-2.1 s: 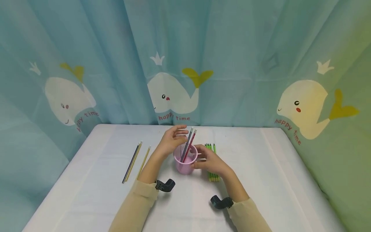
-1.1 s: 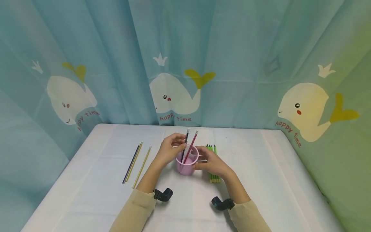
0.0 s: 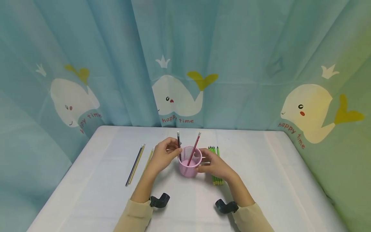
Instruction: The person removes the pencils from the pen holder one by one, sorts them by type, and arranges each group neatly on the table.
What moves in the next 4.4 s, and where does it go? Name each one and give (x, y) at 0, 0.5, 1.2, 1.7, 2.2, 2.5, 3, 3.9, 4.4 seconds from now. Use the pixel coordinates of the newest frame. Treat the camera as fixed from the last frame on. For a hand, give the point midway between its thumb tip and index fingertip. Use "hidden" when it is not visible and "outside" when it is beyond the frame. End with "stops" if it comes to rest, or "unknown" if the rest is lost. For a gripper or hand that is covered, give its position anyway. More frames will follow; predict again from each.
dark blue pencil with eraser: (180, 148) (174, 143) (170, 141) (162, 140) (156, 141) (150, 142) (145, 144) (130, 150) (127, 158)
left hand: (180, 148) (174, 142) (169, 137) (160, 133) (153, 134) (149, 134) (145, 135) (130, 141) (129, 150)

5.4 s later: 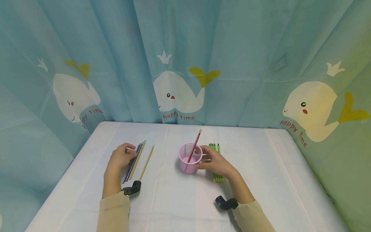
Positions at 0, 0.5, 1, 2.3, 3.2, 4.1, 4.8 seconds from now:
red pencil with eraser: (195, 146) (195, 146) (195, 146) (195, 146) (198, 149) (184, 145) (174, 142)
left hand: (134, 152) (140, 144) (152, 139) (195, 136) (204, 143) (183, 139) (172, 134)

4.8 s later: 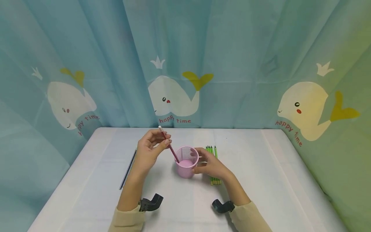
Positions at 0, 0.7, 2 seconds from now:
red pencil with eraser: (169, 145) (138, 143) (137, 162)
left hand: (167, 138) (137, 132) (141, 148)

